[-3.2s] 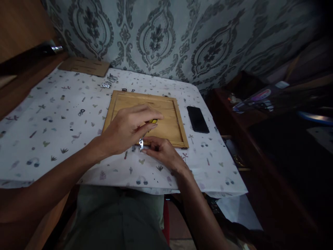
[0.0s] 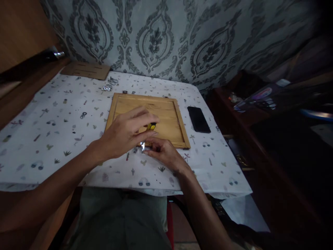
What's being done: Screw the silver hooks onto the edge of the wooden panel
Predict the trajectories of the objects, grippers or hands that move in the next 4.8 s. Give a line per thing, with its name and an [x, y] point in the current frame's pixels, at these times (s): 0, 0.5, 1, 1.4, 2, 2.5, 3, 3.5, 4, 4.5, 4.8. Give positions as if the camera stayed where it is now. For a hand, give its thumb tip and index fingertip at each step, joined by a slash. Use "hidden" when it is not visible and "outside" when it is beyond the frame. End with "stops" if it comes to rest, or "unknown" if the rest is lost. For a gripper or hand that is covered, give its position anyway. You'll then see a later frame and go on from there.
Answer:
left hand: [157, 131]/[159, 124] [155, 130]/[161, 123] [155, 128]/[161, 125] [153, 123]/[159, 117] [154, 126]/[157, 121] [153, 126]/[158, 122] [156, 123]/[159, 122] stops

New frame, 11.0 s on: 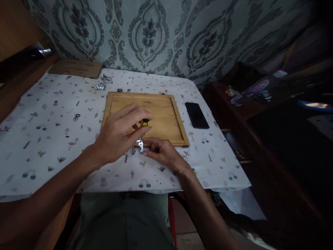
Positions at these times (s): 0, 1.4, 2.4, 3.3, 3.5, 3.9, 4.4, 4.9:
left hand: [151, 125]/[156, 124] [151, 126]/[155, 121] [153, 129]/[155, 123] [152, 127]/[154, 121] [151, 126]/[154, 119] [150, 123]/[152, 118] [150, 126]/[152, 121] [153, 128]/[156, 123]

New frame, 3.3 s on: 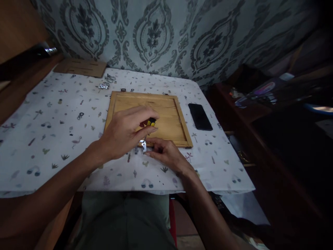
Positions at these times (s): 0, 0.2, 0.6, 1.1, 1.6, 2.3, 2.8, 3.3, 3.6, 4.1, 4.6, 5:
left hand: [157, 127]/[160, 121] [156, 126]/[160, 119] [155, 123]/[158, 118] [156, 126]/[158, 121] [159, 127]/[162, 123] [161, 129]/[163, 127] [160, 130]/[160, 127] [162, 131]/[159, 128] [162, 125]/[159, 122] [156, 124]/[155, 119] [156, 124]/[157, 122] [156, 125]/[157, 123]

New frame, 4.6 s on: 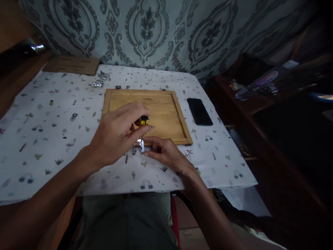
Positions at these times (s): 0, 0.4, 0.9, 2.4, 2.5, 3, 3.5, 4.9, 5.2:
yellow and black screwdriver: [144, 126] [145, 125] [144, 126] [150, 129] [151, 129] [143, 125] [141, 123] [146, 125] [146, 126]
left hand: [151, 124]/[152, 121] [151, 124]/[152, 122] [150, 124]/[151, 122] [160, 131]/[156, 124] [160, 131]/[156, 123] [150, 124]/[146, 117] [146, 122]/[145, 113] [154, 123]/[151, 117] [154, 124]/[150, 120]

